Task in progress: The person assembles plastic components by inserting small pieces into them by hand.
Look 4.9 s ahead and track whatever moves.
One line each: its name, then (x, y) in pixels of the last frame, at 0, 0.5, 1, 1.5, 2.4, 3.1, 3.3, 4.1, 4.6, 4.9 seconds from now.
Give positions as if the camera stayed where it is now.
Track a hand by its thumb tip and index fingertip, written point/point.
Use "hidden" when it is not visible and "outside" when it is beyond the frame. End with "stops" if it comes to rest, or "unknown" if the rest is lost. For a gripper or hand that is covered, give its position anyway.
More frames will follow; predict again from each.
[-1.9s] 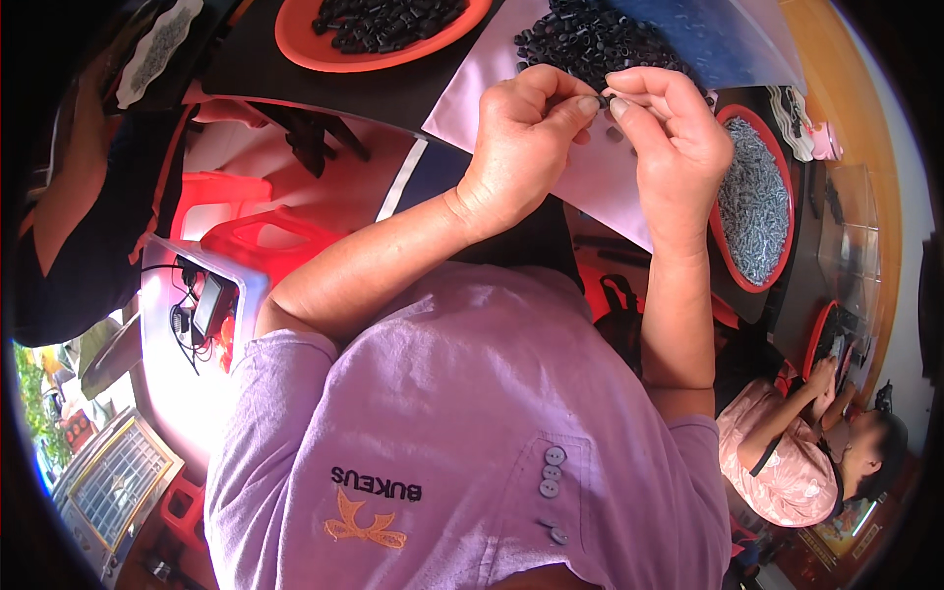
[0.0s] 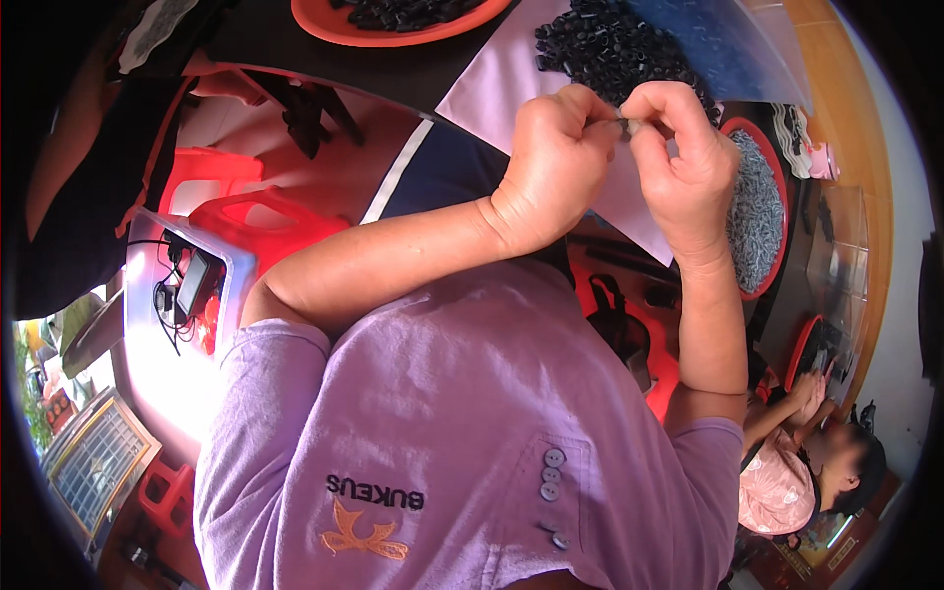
small black plastic housing: hidden hidden hidden hidden (623, 134) (602, 108) (585, 110) (648, 124) (617, 95) (607, 99)
left hand: (618, 132)/(616, 134) (606, 134)/(610, 135) (612, 132)/(610, 135) (603, 124)/(608, 131) (522, 1)/outside (605, 104)/(602, 106) (600, 128)/(587, 113) (658, 111)/(646, 130) (617, 83)/(622, 107) (612, 105)/(595, 107)
right hand: (650, 124)/(636, 102) (650, 132)/(628, 118) (646, 129)/(622, 111) (624, 140)/(621, 102) (646, 142)/(643, 126) (649, 149)/(659, 132) (682, 145)/(679, 129) (684, 139)/(693, 109) (636, 113)/(646, 96) (638, 115)/(646, 107)

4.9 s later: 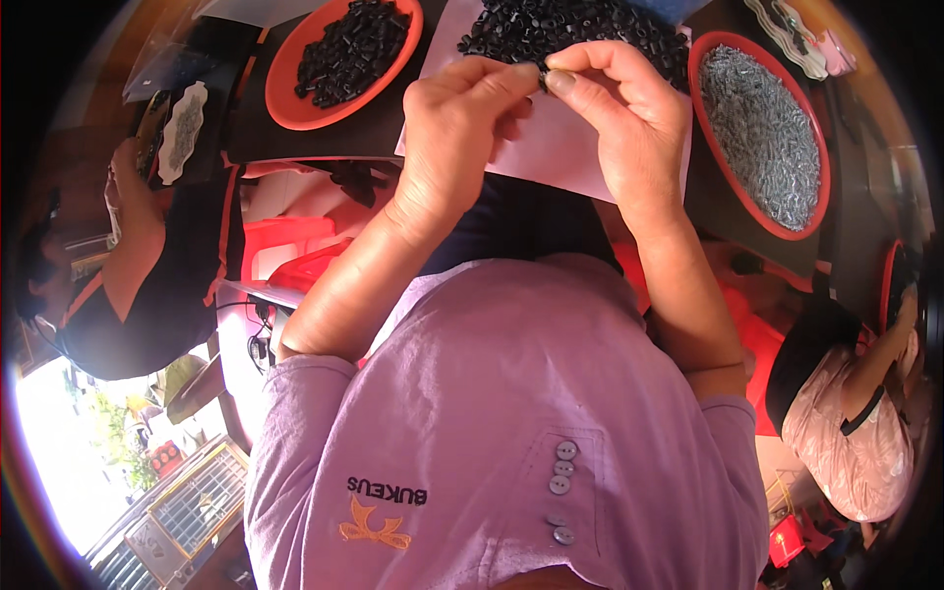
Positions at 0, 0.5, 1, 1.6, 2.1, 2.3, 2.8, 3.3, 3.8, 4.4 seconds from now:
small black plastic housing: (541, 77) (540, 91) (559, 96) (571, 106) (550, 104) (540, 84) (507, 12) (512, 26) (530, 59) (551, 79)
small black plastic insert: hidden hidden hidden hidden hidden hidden (505, 119) (534, 90) (566, 61) (547, 73)
left hand: (531, 83)/(525, 91) (537, 104)/(522, 93) (550, 108)/(545, 104) (550, 101)/(560, 119) (529, 105)/(538, 113) (514, 85)/(532, 92) (481, 20)/(509, 23) (482, 30)/(509, 35) (505, 61)/(517, 64) (525, 79)/(537, 86)
right hand: (556, 78)/(560, 67) (575, 94)/(570, 86) (570, 97)/(561, 88) (585, 117)/(584, 99) (623, 115)/(615, 107) (618, 118)/(613, 111) (518, 131)/(512, 113) (515, 136)/(510, 128) (574, 60)/(565, 44) (560, 61)/(543, 44)

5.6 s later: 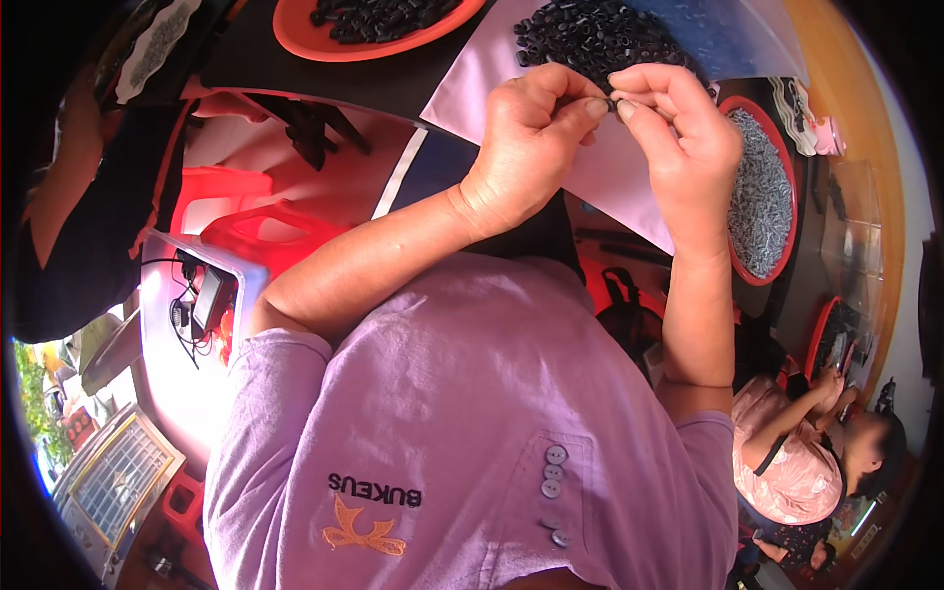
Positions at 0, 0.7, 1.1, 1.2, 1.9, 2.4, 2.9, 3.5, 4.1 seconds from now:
left hand: (603, 109)/(597, 113) (600, 115)/(597, 112) (597, 113)/(596, 110) (594, 116)/(595, 112) (594, 127)/(594, 127) (592, 126)/(593, 131) (592, 117)/(593, 122) (599, 122)/(606, 131) (578, 109)/(591, 118)
right hand: (634, 101)/(623, 77) (634, 105)/(629, 83) (638, 109)/(624, 87) (639, 110)/(627, 86) (637, 122)/(619, 100) (635, 122)/(618, 93) (634, 113)/(622, 90) (616, 131)/(615, 106) (591, 135)/(614, 103)

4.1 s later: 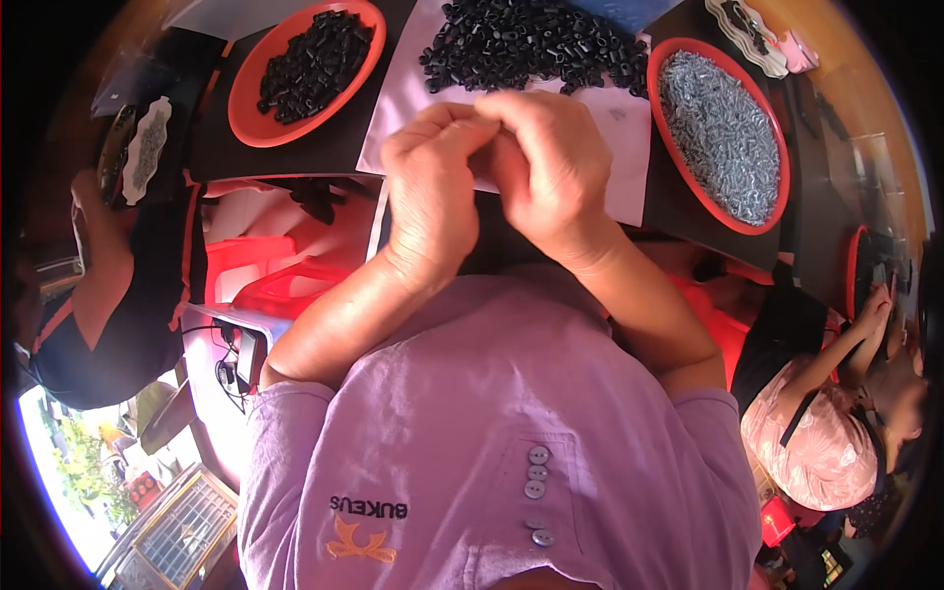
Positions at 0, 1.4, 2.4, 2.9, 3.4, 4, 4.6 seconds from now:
small black plastic housing: hidden hidden hidden hidden hidden (535, 116) (519, 126)
left hand: (479, 117)/(497, 120) (585, 108)/(584, 98) (578, 110)/(575, 89) (556, 90)/(546, 80) (541, 93)/(536, 85) (531, 122)/(534, 114) (512, 126)/(518, 124)
right hand: (500, 137)/(494, 101) (606, 94)/(596, 72) (614, 101)/(624, 82) (624, 106)/(636, 93) (584, 130)/(574, 116) (553, 111)/(551, 85) (539, 133)/(529, 111)

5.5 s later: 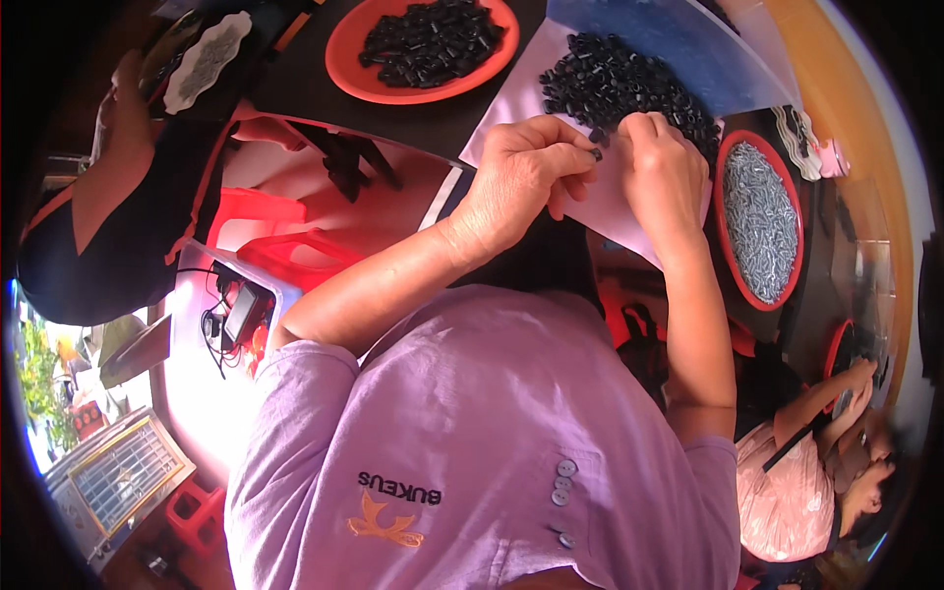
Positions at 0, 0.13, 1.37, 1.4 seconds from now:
small black plastic housing: (596, 153) (596, 148) (619, 149) (620, 149)
left hand: (585, 152)/(591, 160) (587, 147)/(591, 158) (611, 148)/(614, 153) (611, 148)/(614, 153)

